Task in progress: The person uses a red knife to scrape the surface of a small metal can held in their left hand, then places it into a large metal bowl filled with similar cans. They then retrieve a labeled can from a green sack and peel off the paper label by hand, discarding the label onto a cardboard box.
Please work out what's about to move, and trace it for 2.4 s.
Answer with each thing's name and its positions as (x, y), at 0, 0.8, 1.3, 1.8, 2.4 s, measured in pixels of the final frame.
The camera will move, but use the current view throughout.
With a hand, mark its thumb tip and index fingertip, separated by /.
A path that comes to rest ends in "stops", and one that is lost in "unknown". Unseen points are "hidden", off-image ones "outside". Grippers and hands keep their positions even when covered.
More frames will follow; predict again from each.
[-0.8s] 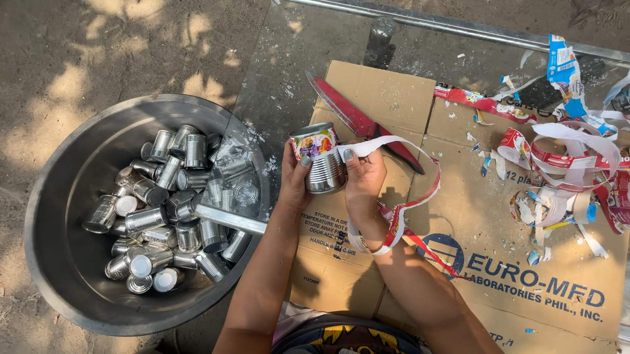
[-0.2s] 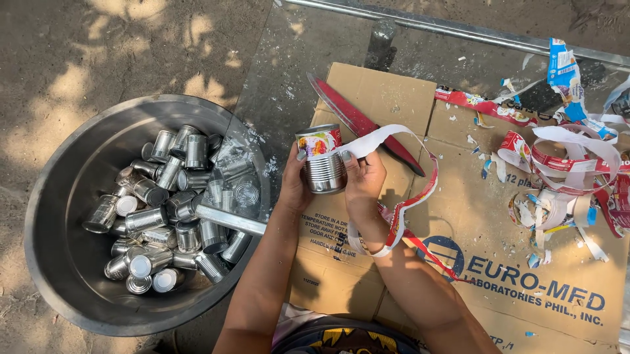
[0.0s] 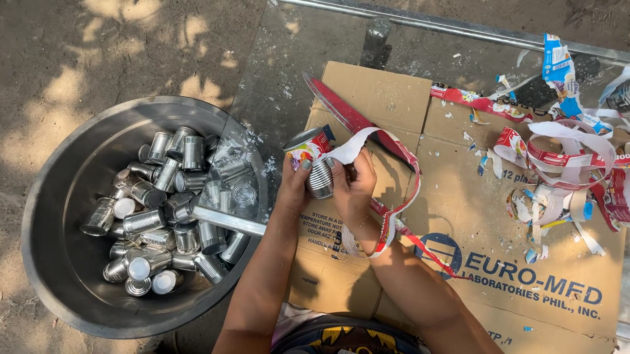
red and white paper label strip: (386, 136) (396, 143) (388, 168) (388, 171) (386, 174)
right hand: (331, 158)/(336, 152) (340, 154)/(341, 148) (343, 154)/(344, 147) (340, 153)/(342, 147) (332, 154)/(336, 157)

